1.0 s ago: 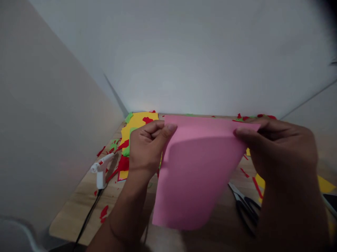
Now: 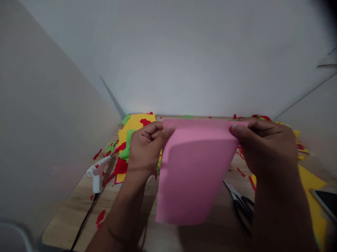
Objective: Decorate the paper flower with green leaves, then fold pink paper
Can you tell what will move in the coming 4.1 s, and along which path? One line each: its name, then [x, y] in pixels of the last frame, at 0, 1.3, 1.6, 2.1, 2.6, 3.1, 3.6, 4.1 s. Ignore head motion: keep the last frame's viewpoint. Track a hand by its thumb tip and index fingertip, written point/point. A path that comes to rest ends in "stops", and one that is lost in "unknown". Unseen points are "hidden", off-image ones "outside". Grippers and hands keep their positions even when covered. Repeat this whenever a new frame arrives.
pink paper sheet: [194, 168] [174, 170] [156, 156] [158, 148] [183, 146] [189, 151] [188, 151] [210, 205]
left hand: [174, 128]/[171, 133] [165, 127]/[165, 128] [132, 116]/[131, 117] [146, 118]/[144, 120] [154, 123]/[148, 110] [165, 127]/[157, 113] [166, 127]/[157, 114] [181, 155]/[178, 145]
right hand: [228, 127]/[231, 132] [186, 147]/[190, 156] [183, 152]/[188, 160] [188, 140]/[187, 126] [199, 133]/[201, 136] [202, 133]/[204, 137] [203, 133]/[207, 140] [220, 156]/[221, 157]

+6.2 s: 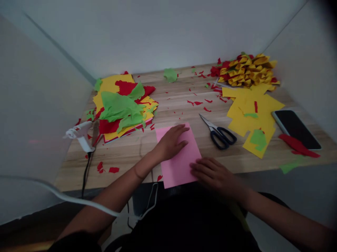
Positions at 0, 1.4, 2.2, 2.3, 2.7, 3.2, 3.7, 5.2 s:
pink paper sheet: [179, 155] [190, 137] [166, 137] [167, 139] [166, 142] [169, 143] [171, 143] [174, 138]
left hand: [186, 142]/[188, 130] [171, 122]/[170, 131] [169, 159]/[177, 155] [170, 161]/[178, 156] [170, 166]/[177, 160] [174, 136]/[169, 118] [175, 139]/[173, 124] [161, 119]/[162, 120]
right hand: [198, 178]/[189, 173] [212, 123]/[214, 131] [183, 137]/[177, 132] [171, 143]/[166, 134] [156, 137]/[158, 119] [164, 137]/[160, 122] [202, 154]/[200, 147] [174, 125]/[174, 119]

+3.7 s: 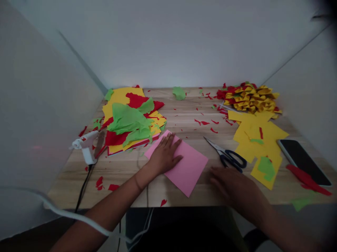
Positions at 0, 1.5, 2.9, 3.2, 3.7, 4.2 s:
pink paper sheet: [177, 161] [182, 157] [182, 159] [182, 156] [185, 158] [176, 166]
left hand: [182, 157]/[181, 140] [170, 136]/[171, 137] [176, 148]/[177, 129] [174, 143]/[175, 123] [168, 127]/[164, 120] [157, 122]/[159, 121]
right hand: [211, 178]/[208, 169] [182, 143]/[183, 136] [182, 140]/[183, 128] [185, 135]/[187, 125] [193, 127]/[194, 129] [175, 201]/[166, 180]

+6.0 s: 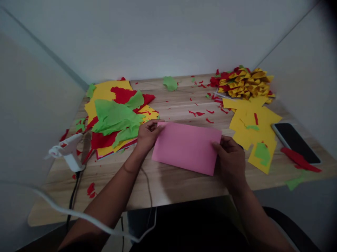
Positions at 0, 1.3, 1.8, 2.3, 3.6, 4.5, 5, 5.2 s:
pink paper sheet: [186, 148] [184, 149] [199, 144] [181, 171] [184, 152] [174, 154] [174, 149] [167, 149]
right hand: [212, 142]/[215, 139] [212, 145]/[217, 136] [231, 158]/[236, 160] [201, 213]/[194, 214] [216, 155]/[219, 144] [197, 186]/[187, 183] [182, 183]/[174, 172] [183, 172]/[176, 168]

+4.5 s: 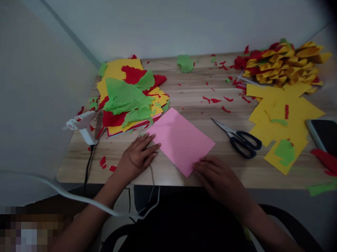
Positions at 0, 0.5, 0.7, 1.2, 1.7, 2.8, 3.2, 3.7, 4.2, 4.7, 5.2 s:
pink paper sheet: [180, 140] [181, 135] [174, 135] [170, 134] [169, 134] [168, 133] [171, 133] [175, 138] [177, 140] stops
left hand: [155, 154]/[161, 147] [170, 168]/[175, 162] [167, 169]/[173, 163] [169, 166]/[174, 162] [169, 165]/[174, 162] [165, 166]/[177, 158] [165, 166]/[177, 158] [187, 165]/[191, 153] [190, 122]/[192, 114] stops
right hand: [200, 174]/[191, 169] [186, 168]/[178, 157] [187, 159]/[181, 154] [177, 159]/[187, 163] [181, 160]/[187, 164] [196, 143]/[204, 144] [208, 133]/[214, 135] [205, 126]/[204, 127] [203, 110]/[197, 106] [196, 113]/[192, 112] [200, 120]/[193, 117]

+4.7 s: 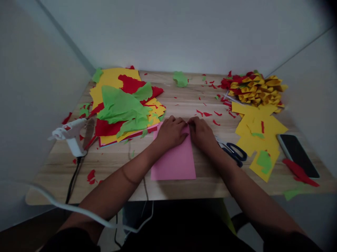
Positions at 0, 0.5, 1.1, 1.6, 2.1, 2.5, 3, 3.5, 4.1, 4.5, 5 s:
right hand: [192, 126]/[188, 125] [195, 133]/[189, 129] [198, 153]/[190, 147] [200, 175]/[191, 170] [205, 182]/[196, 178] [194, 130]/[188, 125] [195, 134]/[188, 129] [199, 151]/[191, 143] [194, 135]/[187, 130] [198, 152]/[189, 145] [202, 181]/[190, 174]

